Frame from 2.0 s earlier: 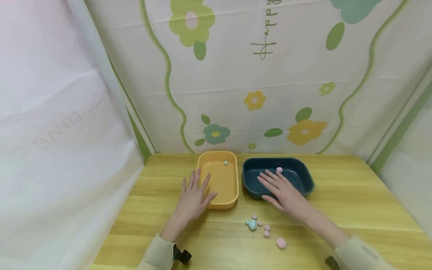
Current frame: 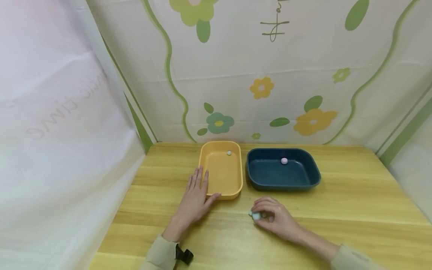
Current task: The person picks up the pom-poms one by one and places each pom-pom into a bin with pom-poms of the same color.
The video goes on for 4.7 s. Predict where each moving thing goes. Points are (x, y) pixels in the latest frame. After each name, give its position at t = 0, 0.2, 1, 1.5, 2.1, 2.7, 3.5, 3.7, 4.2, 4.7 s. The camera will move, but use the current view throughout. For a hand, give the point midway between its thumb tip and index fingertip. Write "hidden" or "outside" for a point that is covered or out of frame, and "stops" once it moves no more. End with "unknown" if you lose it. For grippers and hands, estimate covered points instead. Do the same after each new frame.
large light blue pom-pom: (256, 216) (256, 215) (258, 205) (260, 206) (260, 200) (258, 199) (247, 181) (244, 174) (238, 161) (233, 159)
tiny light blue pom-pom: (250, 214) (250, 214) (252, 204) (242, 212) stops
right hand: (254, 219) (253, 219) (256, 208) (256, 208) (258, 203) (255, 202) (243, 183) (240, 177) (235, 163) (229, 160)

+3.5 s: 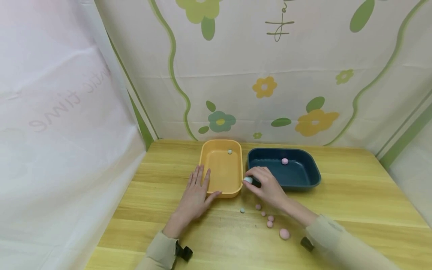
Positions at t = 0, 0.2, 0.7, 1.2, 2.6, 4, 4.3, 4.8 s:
large light blue pom-pom: (248, 180) (245, 173) (239, 160) (234, 157) (229, 174) stops
right hand: (244, 182) (241, 175) (236, 162) (230, 158) (235, 175) (243, 214) stops

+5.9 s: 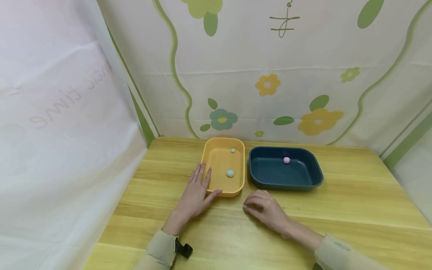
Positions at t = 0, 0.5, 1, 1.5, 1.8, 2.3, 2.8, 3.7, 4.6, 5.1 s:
tiny light blue pom-pom: (245, 207) (246, 200) (246, 193) (241, 184) (240, 179) (237, 172) (235, 165) hidden hidden hidden
right hand: (245, 209) (246, 203) (244, 195) (241, 187) (239, 182) (237, 174) (234, 167) (241, 167) (290, 169) (303, 170)

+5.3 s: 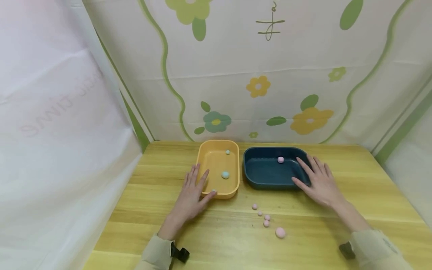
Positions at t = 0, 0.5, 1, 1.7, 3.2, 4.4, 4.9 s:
left hand: (211, 182) (225, 187) (239, 200) (254, 209) (256, 210) (254, 205) (258, 205)

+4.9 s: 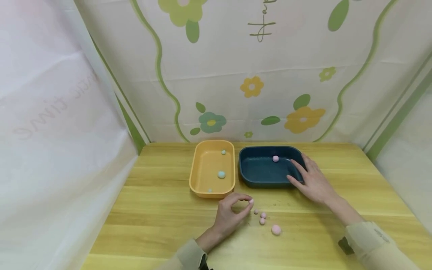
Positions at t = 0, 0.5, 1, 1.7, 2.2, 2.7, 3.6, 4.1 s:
small pink pom-pom: (251, 201) (253, 187) (261, 179) (263, 162) (268, 158) (268, 156) (259, 158) (254, 159)
left hand: (253, 203) (256, 190) (264, 181) (266, 163) (271, 158) (272, 156) (274, 167) (278, 195)

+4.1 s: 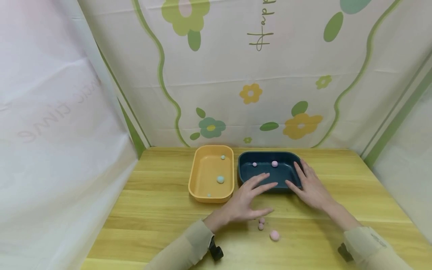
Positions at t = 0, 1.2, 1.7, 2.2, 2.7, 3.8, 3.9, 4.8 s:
large pink pom-pom: (274, 235) (274, 235) (274, 236) (275, 237) (277, 239) (270, 213) (268, 210) (268, 192)
left hand: (276, 199) (280, 233) (278, 238) (276, 243) (279, 244) (271, 218) (270, 215) (270, 197)

